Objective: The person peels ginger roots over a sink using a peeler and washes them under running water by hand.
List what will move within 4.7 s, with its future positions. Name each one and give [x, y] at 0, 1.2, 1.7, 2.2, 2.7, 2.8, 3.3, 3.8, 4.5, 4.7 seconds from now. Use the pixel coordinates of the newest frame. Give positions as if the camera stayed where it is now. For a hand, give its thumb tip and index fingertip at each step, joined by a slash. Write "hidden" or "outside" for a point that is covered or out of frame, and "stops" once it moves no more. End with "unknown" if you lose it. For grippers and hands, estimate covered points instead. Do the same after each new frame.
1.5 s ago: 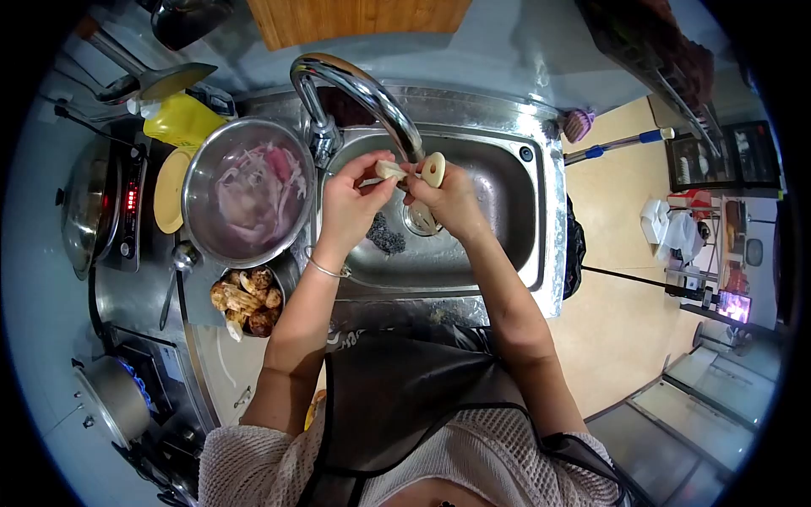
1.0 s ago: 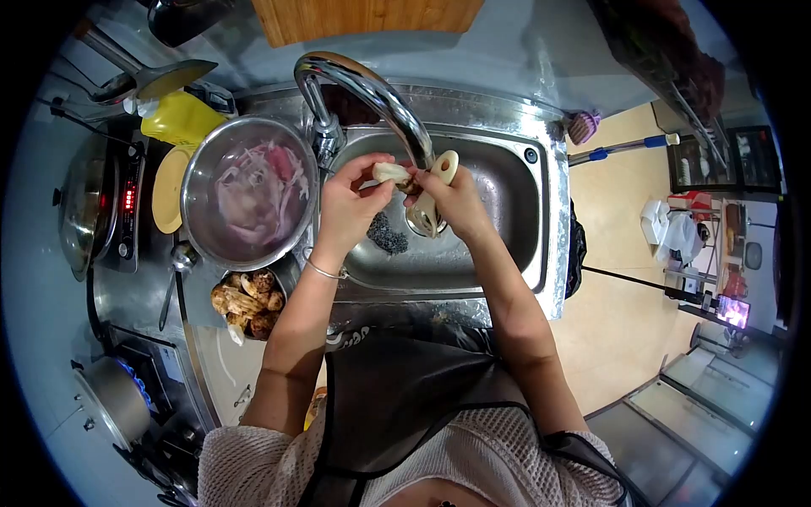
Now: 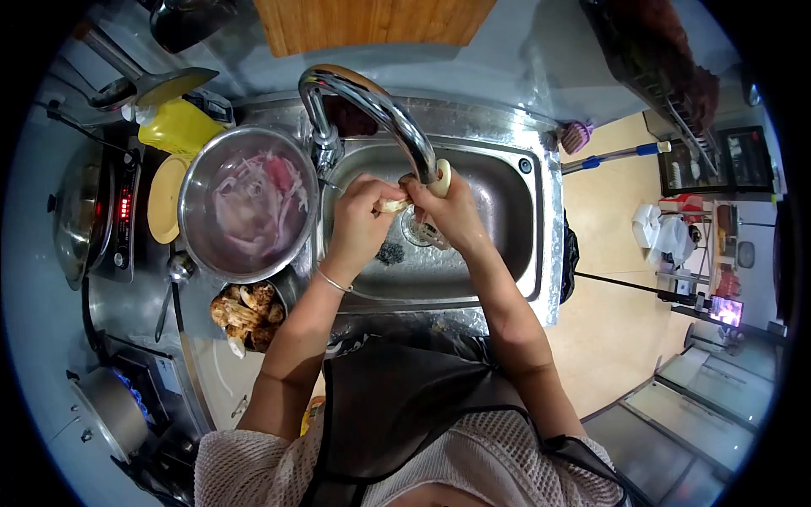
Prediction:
cream plastic peeler: [436, 193] hidden hidden [432, 243] [425, 198] [430, 177] [436, 190] [316, 304] [428, 234] [448, 230]
small slender ginger-like piece: [395, 203] hidden outside hidden hidden hidden hidden hidden hidden hidden
short stubby ginger-like piece: hidden hidden hidden hidden hidden hidden [279, 361] [278, 326] [396, 223] [444, 202]
long curved ginger-like piece: [234, 313] hidden hidden hidden hidden [236, 324] [207, 320] [222, 305] [235, 315] [235, 315]

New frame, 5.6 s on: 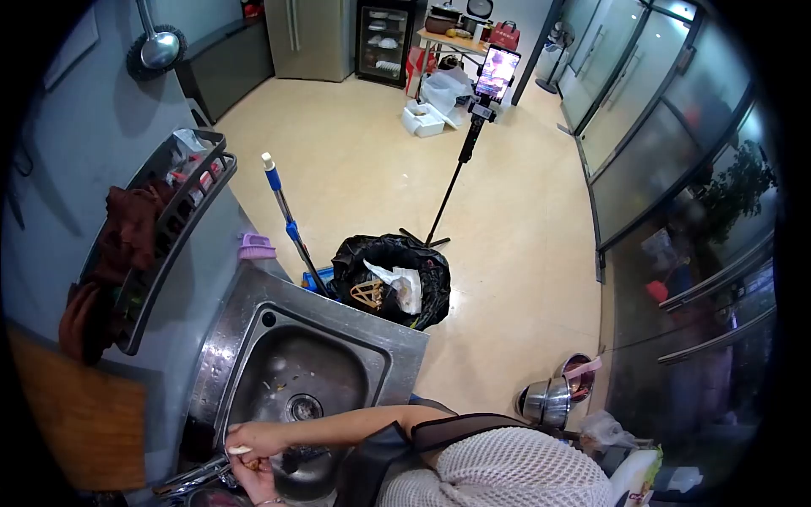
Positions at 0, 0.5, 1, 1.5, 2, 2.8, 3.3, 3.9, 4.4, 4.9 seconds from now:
cream plastic peeler: [239, 449] [233, 456] [240, 447] [234, 452] [228, 445] [229, 424] [235, 430] [229, 451] [233, 455] [232, 434]
left hand: [228, 448]/[235, 439] [217, 460]/[236, 461] [230, 480]/[237, 474] [255, 481]/[233, 468] [250, 479]/[238, 466] [256, 483]/[238, 469] [262, 481]/[233, 470] [252, 479]/[231, 467] [262, 478]/[222, 475] [244, 483]/[235, 468]
right hand: [248, 461]/[235, 449] [236, 466]/[232, 451] [230, 453]/[229, 451] [225, 449]/[222, 444] [222, 448]/[231, 445] [224, 428]/[227, 426] [227, 431]/[231, 429] [224, 454]/[226, 449] [226, 455]/[228, 451] [226, 433]/[226, 431]

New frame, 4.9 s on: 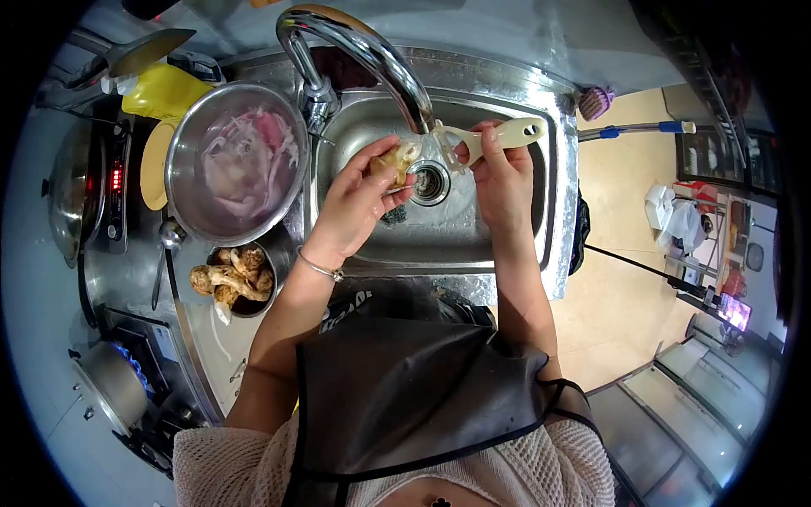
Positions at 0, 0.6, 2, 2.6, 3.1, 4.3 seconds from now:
cream plastic peeler: [488, 139] [449, 152] [436, 149] [454, 142] [451, 143] [466, 145]
short stubby ginger-like piece: [395, 162] [397, 178] [405, 174] [416, 166] [412, 169] [416, 159]
left hand: [389, 168]/[397, 143] [409, 195]/[393, 145] [386, 136]/[421, 160] [395, 136]/[430, 163] [397, 136]/[421, 167] [396, 129]/[432, 154]
right hand: [490, 131]/[481, 126] [447, 143]/[443, 140] [408, 145]/[408, 143] [427, 130]/[416, 132] [419, 137]/[415, 140] [443, 127]/[432, 139]

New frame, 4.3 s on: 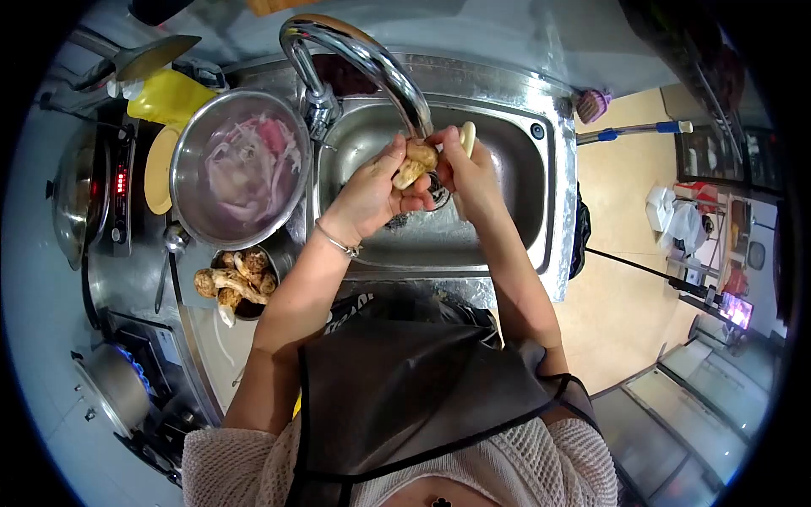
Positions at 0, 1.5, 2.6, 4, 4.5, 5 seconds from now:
cream plastic peeler: [464, 150] [493, 153] hidden [567, 136] [431, 134] [427, 151]
short stubby ginger-like piece: [416, 164] [401, 168] [270, 474] hidden hidden hidden
left hand: [396, 134]/[431, 158] [416, 193]/[387, 119] [283, 476]/[267, 471] outside [585, 481]/[603, 471] [216, 312]/[196, 293]
right hand: [442, 131]/[431, 143] [467, 151]/[470, 134] [399, 133]/[396, 124] [566, 160]/[568, 143] [428, 147]/[429, 139] [415, 141]/[410, 146]

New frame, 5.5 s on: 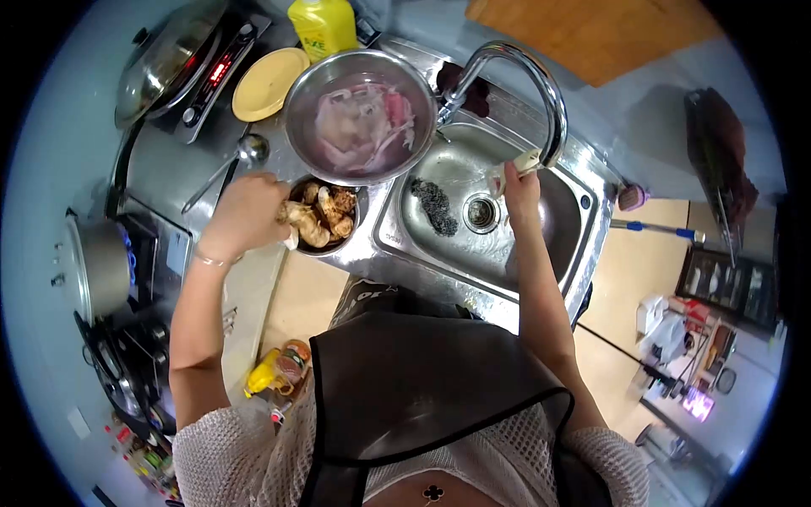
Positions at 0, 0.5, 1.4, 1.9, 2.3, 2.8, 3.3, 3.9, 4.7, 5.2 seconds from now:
cream plastic peeler: [517, 169] [522, 200] [570, 181] [586, 184] [552, 185] [549, 171] [571, 166] [568, 180] [558, 182] [543, 185]
long curved ginger-like piece: [297, 215] [443, 185] [493, 200] [484, 209] [489, 209] [482, 198] [484, 193] [481, 202] [494, 190] [498, 182]
left hand: [276, 219]/[277, 200] [413, 192]/[419, 195] [520, 200]/[524, 173] [518, 200]/[516, 192] [522, 204]/[522, 195] [515, 196]/[515, 187] [508, 191]/[514, 177] [509, 198]/[507, 192] [500, 191]/[510, 161] [497, 187]/[517, 147]
right hand: [508, 166]/[510, 166] [529, 182]/[519, 166] [570, 165]/[556, 168] [591, 168]/[571, 166] [526, 183]/[531, 170] [520, 183]/[525, 171] [563, 159]/[555, 154] [566, 169]/[555, 169] [555, 171]/[547, 171] [528, 180]/[532, 175]

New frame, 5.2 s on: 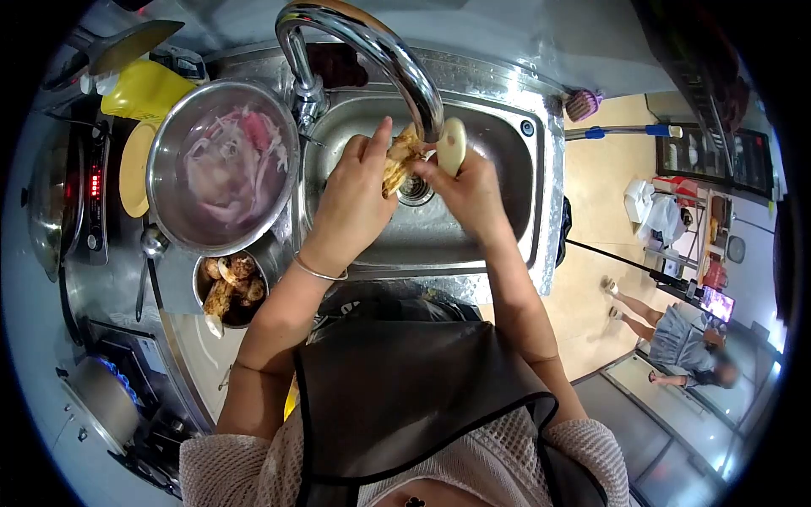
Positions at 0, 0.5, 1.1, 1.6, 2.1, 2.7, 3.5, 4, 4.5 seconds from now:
cream plastic peeler: [449, 155] [486, 146] [446, 170] [481, 151] [445, 166] [478, 134] [456, 156] [504, 159] [484, 142]
long curved ginger-like piece: [398, 164] [385, 170] [399, 193] [404, 199] [397, 190] [395, 192] [398, 202] [393, 191] [393, 172]
left hand: [387, 184]/[390, 123] [373, 192]/[369, 128] [396, 214]/[409, 158] [412, 227]/[425, 192] [407, 231]/[418, 170] [382, 225]/[417, 181] [393, 241]/[407, 192] [397, 216]/[403, 166] [387, 169]/[396, 145]
right hand: [424, 158]/[429, 146] [473, 149]/[484, 141] [416, 174]/[419, 150] [479, 133]/[463, 133] [454, 157]/[450, 146] [484, 126]/[479, 120] [442, 161]/[444, 160] [507, 129]/[483, 137] [468, 141]/[474, 126]

